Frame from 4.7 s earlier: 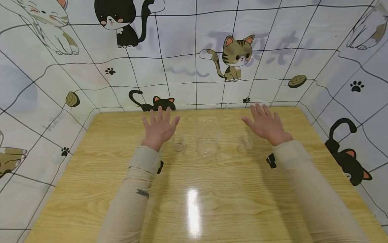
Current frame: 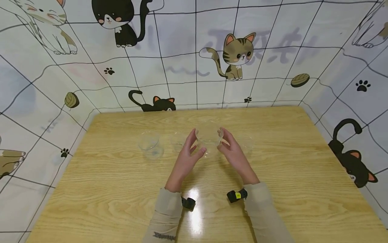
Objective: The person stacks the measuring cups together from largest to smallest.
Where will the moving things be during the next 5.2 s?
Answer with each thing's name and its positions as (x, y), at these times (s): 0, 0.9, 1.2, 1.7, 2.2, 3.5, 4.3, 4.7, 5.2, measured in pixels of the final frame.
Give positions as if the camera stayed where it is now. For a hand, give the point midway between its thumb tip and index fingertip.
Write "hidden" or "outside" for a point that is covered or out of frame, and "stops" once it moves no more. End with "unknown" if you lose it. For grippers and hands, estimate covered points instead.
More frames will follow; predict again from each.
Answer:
largest clear measuring cup: (209, 140) (208, 144) (208, 146) (207, 147) (206, 149) (205, 153) stops
left hand: (202, 139) (203, 141) (203, 143) (203, 144) (203, 147) (202, 150) (202, 148) (197, 146) (185, 138)
right hand: (222, 136) (218, 140) (216, 141) (214, 143) (212, 146) stops

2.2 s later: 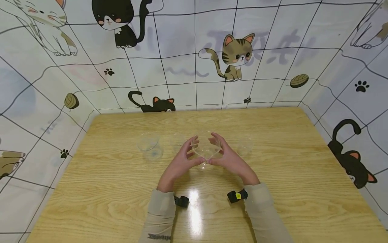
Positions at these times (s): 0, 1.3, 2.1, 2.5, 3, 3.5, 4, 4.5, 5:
left hand: (202, 147) (202, 150) (201, 149) (197, 147) (185, 139) (163, 131) (155, 131) (153, 134) (151, 136)

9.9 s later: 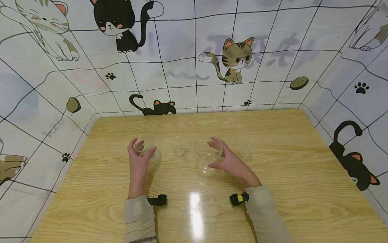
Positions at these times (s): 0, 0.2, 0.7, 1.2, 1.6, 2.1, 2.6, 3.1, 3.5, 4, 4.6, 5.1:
medium clear measuring cup: (148, 148) (148, 149) (148, 149) (150, 147) (150, 143) (151, 142) (158, 139) (169, 138) (173, 138) (180, 137) (185, 136) (190, 137)
left hand: (147, 142) (145, 142) (146, 142) (150, 141) (150, 138) (152, 136) (160, 135) (171, 135) (174, 134) (181, 134) (186, 133) (190, 133)

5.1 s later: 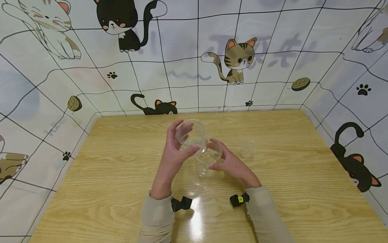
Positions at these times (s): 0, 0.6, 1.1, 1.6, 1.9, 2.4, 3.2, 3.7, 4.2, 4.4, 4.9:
medium clear measuring cup: (192, 137) (198, 140) (202, 142) (202, 143) (203, 144) (204, 146) (206, 151) stops
left hand: (193, 133) (200, 137) (204, 138) (203, 139) (204, 140) (206, 142) (208, 146) (208, 148) stops

